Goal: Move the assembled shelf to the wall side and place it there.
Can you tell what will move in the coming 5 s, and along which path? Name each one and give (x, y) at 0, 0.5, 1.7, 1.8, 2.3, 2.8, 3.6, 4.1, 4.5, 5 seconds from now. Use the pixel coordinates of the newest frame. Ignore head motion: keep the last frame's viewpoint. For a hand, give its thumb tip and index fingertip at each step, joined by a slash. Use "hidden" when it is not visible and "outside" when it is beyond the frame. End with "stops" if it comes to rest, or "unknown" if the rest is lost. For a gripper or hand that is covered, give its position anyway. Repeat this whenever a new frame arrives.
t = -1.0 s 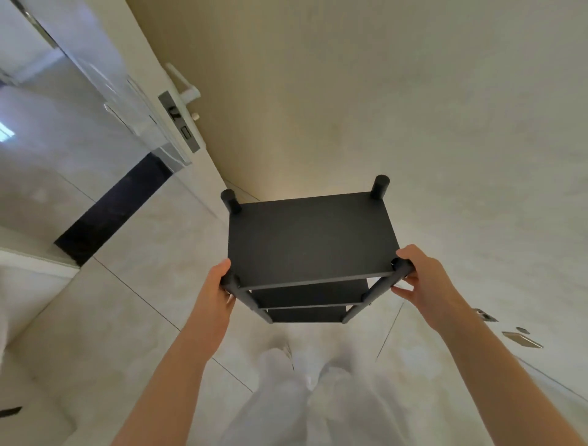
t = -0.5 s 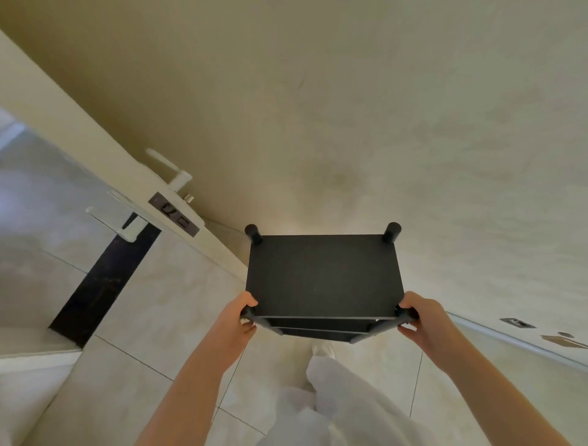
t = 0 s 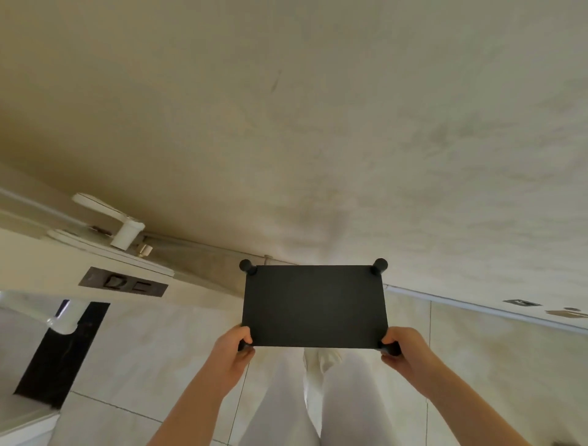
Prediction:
black tiered shelf: (314, 306) (310, 306) (307, 306) (307, 308) (307, 300) (306, 286) (292, 264) (288, 261) (287, 260) (285, 268)
left hand: (252, 343)/(246, 343) (255, 331)/(258, 326) (257, 315)/(260, 312) (258, 304)/(259, 301) (258, 265)/(265, 277) (265, 249)/(268, 262) (249, 230)/(252, 243) (247, 226)/(248, 242) (247, 223)/(247, 241) (245, 233)/(245, 248)
right hand: (385, 347)/(385, 342) (363, 346)/(370, 342) (353, 336)/(348, 331) (350, 331)/(351, 319) (366, 276)/(358, 289) (366, 266)/(357, 279) (344, 242)/(340, 256) (334, 244)/(334, 257) (325, 259)/(331, 261) (320, 274)/(328, 264)

